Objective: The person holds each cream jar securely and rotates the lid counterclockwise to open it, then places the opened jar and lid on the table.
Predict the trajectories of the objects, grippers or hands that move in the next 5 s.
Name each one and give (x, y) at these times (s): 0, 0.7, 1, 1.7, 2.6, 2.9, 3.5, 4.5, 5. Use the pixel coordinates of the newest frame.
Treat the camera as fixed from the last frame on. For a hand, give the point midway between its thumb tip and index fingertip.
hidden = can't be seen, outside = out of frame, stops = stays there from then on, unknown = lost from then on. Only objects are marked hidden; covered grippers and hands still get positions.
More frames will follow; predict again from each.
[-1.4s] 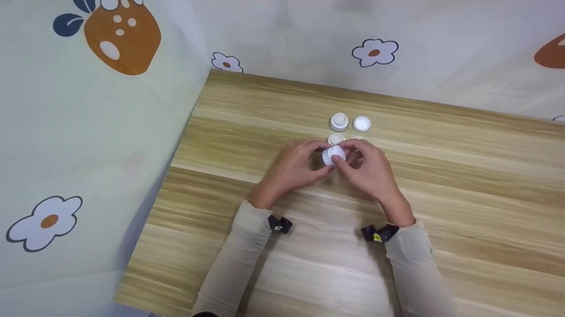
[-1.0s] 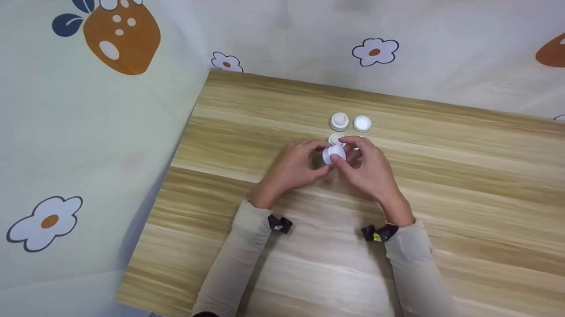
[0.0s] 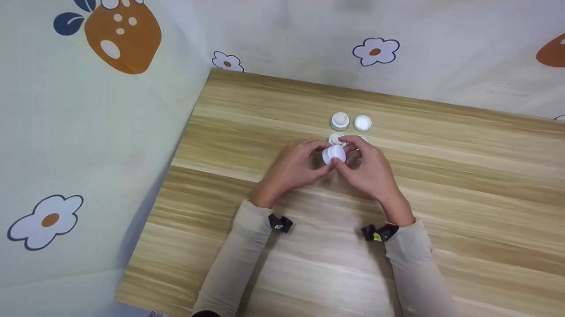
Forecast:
round white jar lid: (336, 154) (336, 154) (337, 155) (336, 154) (336, 155) (338, 155) (337, 155) (345, 151) (359, 157)
right hand: (333, 154) (332, 156) (333, 156) (332, 156) (331, 155) (333, 157) (331, 157) (339, 155) (353, 163)

